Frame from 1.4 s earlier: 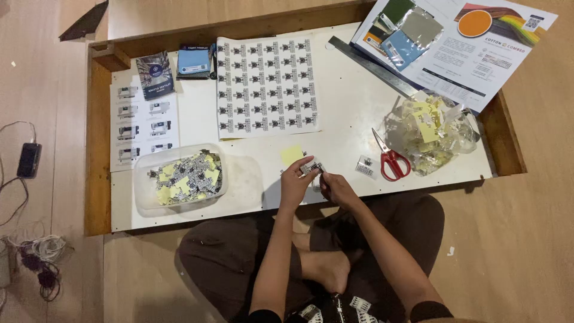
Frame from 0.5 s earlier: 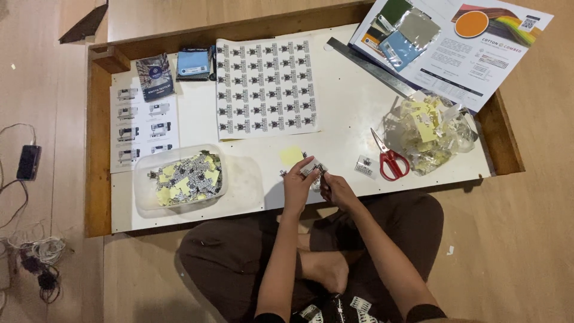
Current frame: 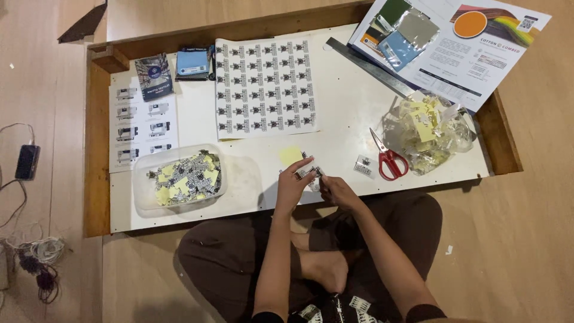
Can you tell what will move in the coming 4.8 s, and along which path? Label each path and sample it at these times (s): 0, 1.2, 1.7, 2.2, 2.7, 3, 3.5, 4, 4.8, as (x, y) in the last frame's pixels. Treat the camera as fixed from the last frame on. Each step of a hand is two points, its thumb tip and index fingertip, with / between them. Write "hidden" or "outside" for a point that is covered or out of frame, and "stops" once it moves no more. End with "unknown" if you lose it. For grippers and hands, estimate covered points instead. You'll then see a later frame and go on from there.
small black-and-white printed label: (309, 173) (323, 178) (323, 178) (325, 178) (326, 179) (327, 179) (329, 179) (328, 180) (322, 184)
small dark thread snips: (321, 181) (330, 191) (331, 191) (330, 194) (330, 194) (331, 196) (332, 195) (334, 190) (330, 179)
left hand: (317, 174)/(312, 159) (315, 174)/(312, 168) (316, 174)/(313, 169) (319, 179)/(315, 176) stops
right hand: (321, 172)/(325, 191) (330, 171)/(329, 192) (330, 171)/(329, 192) (329, 174)/(327, 191) (325, 180)/(326, 193) (330, 182)/(330, 192) (330, 180)/(329, 194) (332, 176)/(331, 193) (333, 179)/(335, 198)

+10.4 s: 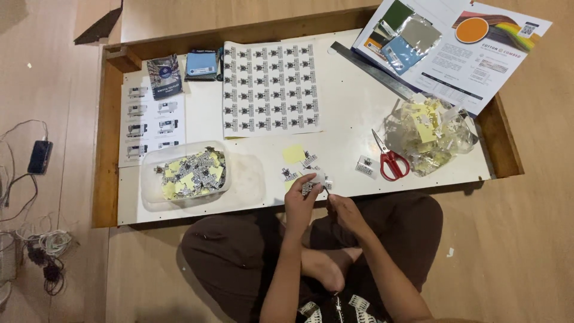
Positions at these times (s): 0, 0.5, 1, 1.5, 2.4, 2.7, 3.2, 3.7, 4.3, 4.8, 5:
small black-and-white printed label: (314, 184) (314, 182) (316, 183) (317, 181) (317, 182) (317, 182) (318, 182) (318, 184) (321, 187) (326, 184) (326, 184)
left hand: (318, 185)/(313, 175) (321, 188)/(316, 172) (322, 188)/(320, 171) (323, 189)/(325, 172) (321, 188)/(328, 171) (321, 189)/(328, 173) (324, 189)/(328, 173) (324, 192)/(325, 174) (329, 197)/(329, 178) (333, 188)/(330, 177) (334, 188)/(330, 176)

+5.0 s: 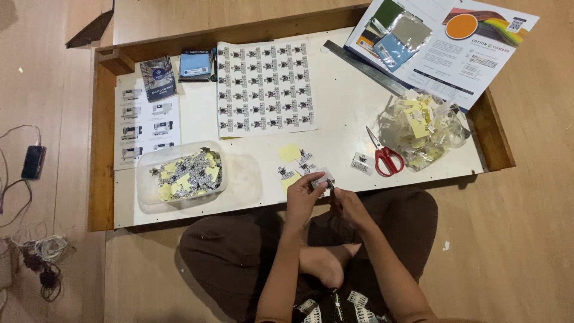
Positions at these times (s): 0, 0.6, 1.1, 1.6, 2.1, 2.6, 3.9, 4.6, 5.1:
small dark thread snips: (332, 189) (332, 188) (332, 190) (330, 194) (320, 199) stops
left hand: (328, 184)/(325, 172) (328, 182)/(324, 170) (328, 185)/(325, 172) (323, 190)/(323, 176) (308, 182)/(309, 179) (313, 191)/(311, 177) stops
right hand: (335, 187)/(335, 206) (337, 188)/(333, 206) (338, 188)/(331, 203) (333, 190)/(336, 208) (322, 199)/(321, 213) (321, 198)/(326, 216) (326, 198)/(332, 217) stops

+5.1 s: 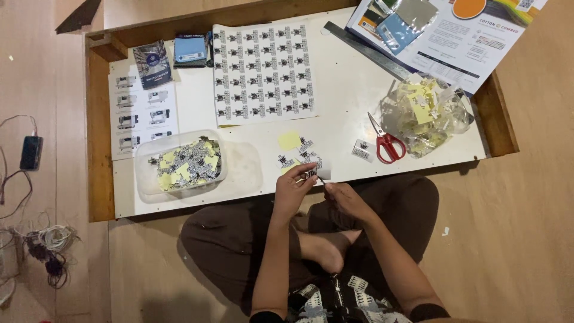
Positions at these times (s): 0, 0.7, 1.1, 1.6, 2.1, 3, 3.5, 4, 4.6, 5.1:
small black-and-white printed label: (317, 172) (319, 174) (321, 172) (322, 174) (325, 171) (327, 171) (326, 172) (327, 171) (329, 173) (333, 180)
small dark thread snips: (323, 183) (324, 186) (324, 187) (324, 188) (327, 186) (329, 190) (329, 190) (328, 187) (330, 187) (337, 192)
left hand: (317, 177)/(314, 162) (320, 180)/(317, 164) (323, 178)/(319, 163) (322, 177)/(318, 165) (327, 177)/(321, 164) (327, 177)/(321, 164) (327, 178)/(322, 165) (328, 178)/(322, 165) (327, 181)/(321, 165) (325, 180)/(321, 174)
right hand: (326, 183)/(334, 201) (328, 184)/(331, 201) (328, 184)/(325, 200) (329, 184)/(321, 196) (330, 184)/(319, 194) (332, 183)/(323, 196) (332, 182)/(325, 199) (333, 181)/(328, 197) (334, 183)/(324, 191) (338, 187)/(333, 197)

